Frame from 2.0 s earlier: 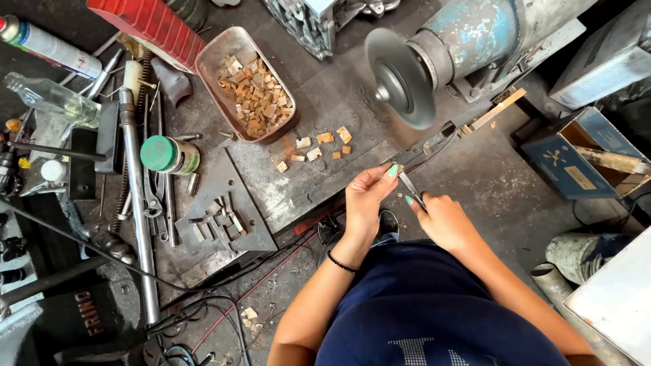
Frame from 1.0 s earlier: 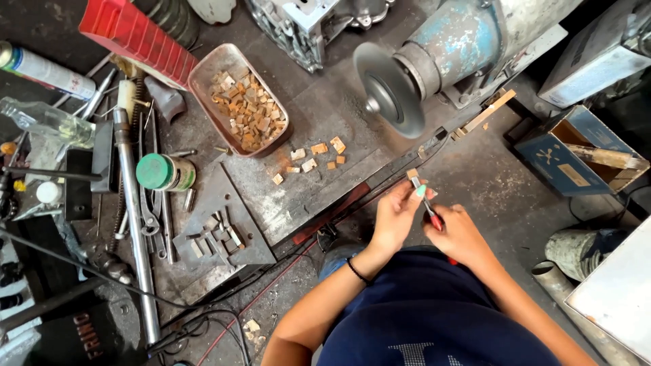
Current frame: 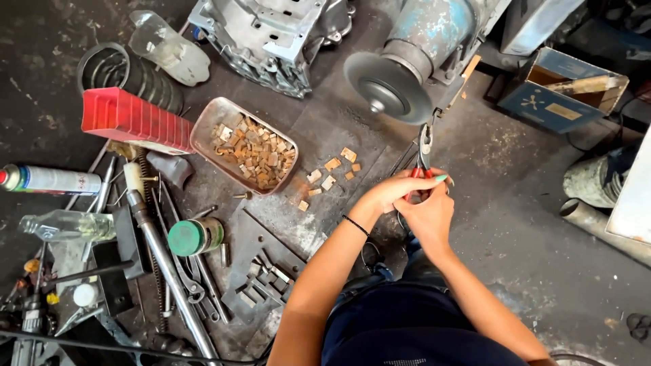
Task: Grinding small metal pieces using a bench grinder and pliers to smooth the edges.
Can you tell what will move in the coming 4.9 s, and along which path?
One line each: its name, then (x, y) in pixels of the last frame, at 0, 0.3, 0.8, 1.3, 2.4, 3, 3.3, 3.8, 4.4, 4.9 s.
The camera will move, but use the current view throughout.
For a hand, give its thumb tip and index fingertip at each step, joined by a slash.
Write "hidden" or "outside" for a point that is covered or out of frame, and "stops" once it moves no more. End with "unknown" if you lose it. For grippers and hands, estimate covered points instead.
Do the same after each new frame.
red-handled pliers: (422, 166) (425, 167) (420, 169) (416, 167) (411, 172) (417, 215) (406, 213) (401, 204) (411, 196) (416, 195)
small flat metal piece: (426, 123) (429, 126) (420, 129) (413, 130) (405, 135) (396, 171) (385, 174) (376, 172) (376, 175) (385, 170)
left hand: (449, 175)/(443, 179) (451, 180)/(446, 181) (446, 180)/(443, 183) (439, 179)/(443, 176) (440, 183)/(440, 175) (401, 185)/(398, 159) (394, 186)/(389, 165) (369, 173)/(378, 161) (372, 170)/(385, 168) (379, 162)/(393, 162)
right hand: (393, 193)/(426, 179) (398, 198)/(429, 189) (398, 201)/(428, 192) (394, 199)/(423, 188) (394, 207)/(417, 188) (417, 264)/(396, 240) (399, 238)/(388, 234) (405, 223)/(389, 213) (416, 208)/(403, 200) (417, 213)/(417, 216)

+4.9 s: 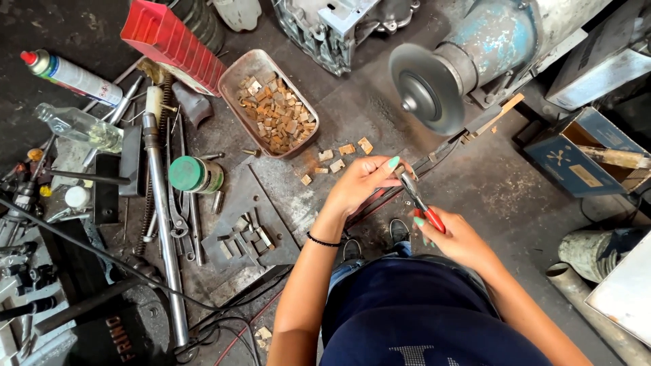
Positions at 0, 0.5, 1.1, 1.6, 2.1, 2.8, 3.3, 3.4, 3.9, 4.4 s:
red-handled pliers: (420, 204) (425, 205) (443, 196) (456, 183) (449, 176) (449, 174) (438, 181) (442, 184) (445, 181) (433, 181)
small flat metal piece: (399, 171) (407, 169) (430, 161) (462, 139) (460, 135) (455, 134) (442, 145) (448, 148) (451, 142) (433, 144)
left hand: (396, 161)/(409, 165) (404, 159)/(418, 163) (453, 195)/(457, 184) (478, 196)/(480, 193) (472, 195)/(476, 187) (471, 194)/(477, 185) (461, 205)/(467, 197) (462, 207)/(467, 197) (467, 202)/(472, 192) (468, 194)/(466, 190)
right hand: (415, 222)/(414, 225) (422, 217)/(417, 227) (437, 220)/(443, 215) (434, 203)/(449, 204) (425, 195)/(444, 196) (424, 199)/(448, 199) (415, 209)/(439, 205) (417, 213)/(437, 208) (422, 209)/(444, 205) (417, 208)/(439, 200)

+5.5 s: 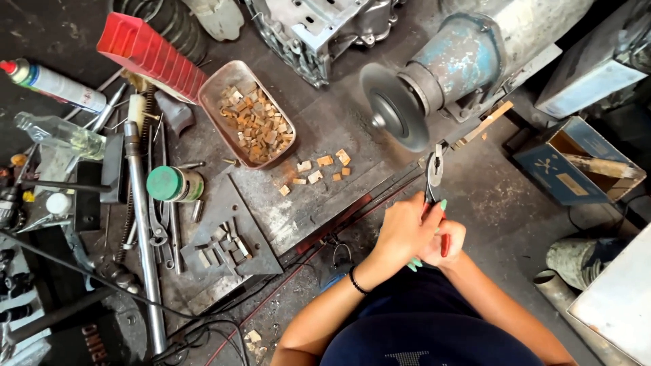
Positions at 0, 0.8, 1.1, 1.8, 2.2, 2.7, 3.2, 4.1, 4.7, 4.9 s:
red-handled pliers: (431, 192) (422, 201) (451, 221) (404, 235) (342, 252) (314, 230) (357, 215) (379, 219) (350, 215) (346, 212)
small flat metal piece: (438, 149) (426, 158) (444, 174) (365, 227) (296, 249) (227, 261) hidden hidden hidden hidden
small rusty metal piece: (284, 190) (284, 190) (284, 190) (284, 190) (284, 190) (284, 190) (284, 190) (295, 203) (306, 195) (312, 195)
left hand: (443, 207)/(423, 217) (435, 213)/(416, 223) (469, 235)/(443, 240) (368, 240)/(370, 219) (307, 263)/(305, 247) (234, 259)/(221, 258) (241, 252)/(229, 248) (299, 212)/(288, 201) (308, 204)/(299, 190) (308, 205)/(303, 190)
right hand: (427, 225)/(415, 216) (427, 240)/(412, 232) (428, 247)/(410, 240) (414, 265)/(404, 252) (358, 272)/(355, 270) (319, 246)/(304, 236) (357, 237)/(340, 224) (374, 235)/(360, 215) (351, 230)/(341, 215) (348, 230)/(339, 213)

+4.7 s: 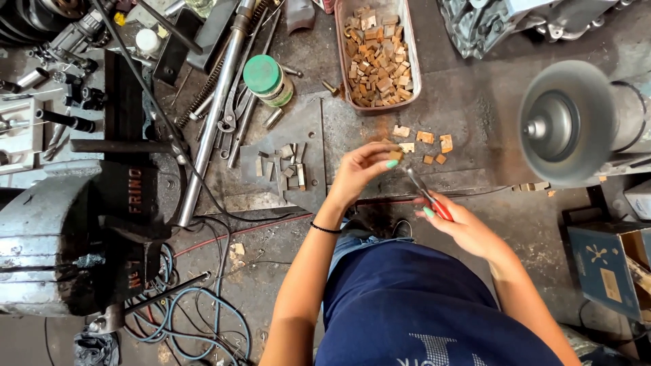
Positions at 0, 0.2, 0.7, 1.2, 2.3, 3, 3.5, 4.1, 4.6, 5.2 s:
red-handled pliers: (430, 198) (428, 193) (430, 191) (439, 197) (434, 203) (452, 212) (522, 225) (529, 219) (527, 218) (518, 212)
small rusty metal piece: (396, 156) (400, 158) (404, 160) (416, 164) (410, 170) (435, 177) (532, 191) (532, 186) (530, 185) (512, 177)
left hand: (398, 166)/(396, 147) (397, 166)/(400, 149) (402, 168)/(406, 152) (417, 174)/(423, 158) (413, 185)/(424, 155) (449, 217)/(453, 191) (555, 250)/(531, 241) (550, 243)/(539, 240) (549, 242)/(538, 239) (550, 235)/(540, 230)
right hand: (426, 213)/(418, 192) (422, 211)/(417, 190) (425, 204)/(420, 194) (436, 209)/(430, 197) (429, 218)/(424, 200) (444, 223)/(444, 219) (499, 238)/(499, 236) (521, 238)/(521, 232) (522, 235)/(523, 228) (513, 233)/(515, 223)

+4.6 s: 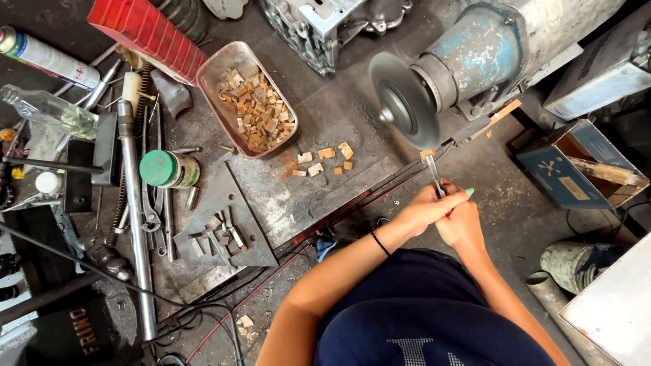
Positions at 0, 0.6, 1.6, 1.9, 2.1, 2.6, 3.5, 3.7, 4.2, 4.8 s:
red-handled pliers: (437, 183) (427, 181) (429, 192) (422, 192) (420, 190) (419, 190) (419, 183) (415, 181) (411, 187) (416, 183)
small rusty metal piece: (427, 154) (410, 154) (442, 149) (437, 150) (436, 148) (436, 148) (435, 150) (428, 151) (426, 153) (431, 151)
left hand: (467, 193)/(461, 194) (460, 188)/(454, 186) (442, 204)/(438, 198) (430, 203)/(430, 198) (428, 200)/(429, 194) (424, 204)/(427, 199) (418, 199)/(410, 184) (419, 194)/(413, 183) (413, 204)/(408, 195) (419, 199)/(410, 186)
right hand: (433, 202)/(434, 194) (429, 202)/(429, 192) (432, 202)/(416, 214) (423, 205)/(408, 215) (423, 202)/(405, 211) (421, 203)/(409, 212) (399, 193)/(395, 200) (397, 184)/(392, 193) (392, 190)/(386, 199) (399, 187)/(391, 196)

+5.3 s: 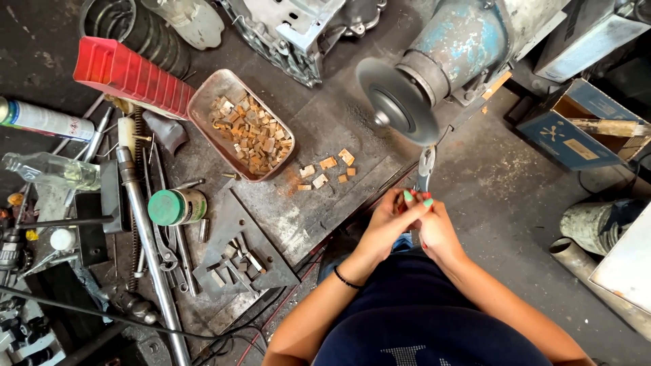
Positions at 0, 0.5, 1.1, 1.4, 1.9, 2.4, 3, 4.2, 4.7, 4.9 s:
red-handled pliers: (423, 184) (441, 186) (437, 181) (451, 159) (464, 148) (496, 164) (489, 196) (454, 204) (455, 204) (459, 186)
small rusty metal piece: (429, 148) (432, 152) (413, 154) (412, 154) (423, 155) (449, 168) (444, 219) (421, 186) (427, 183) (435, 161)
left hand: (429, 203)/(416, 191) (464, 201)/(452, 197) (467, 188)/(464, 181) (487, 158)/(490, 152) (499, 139)/(516, 133) (526, 192)/(529, 167) (452, 229)/(445, 215) (436, 199)/(419, 185) (443, 201)/(425, 175) (472, 198)/(457, 173)
right hand: (405, 190)/(399, 201) (433, 201)/(440, 211) (444, 202)/(443, 199) (476, 172)/(481, 173) (493, 153)/(499, 154) (525, 169)/(516, 154) (520, 165)/(502, 165) (459, 217)/(449, 214) (455, 216)/(463, 228) (457, 205)/(465, 212)

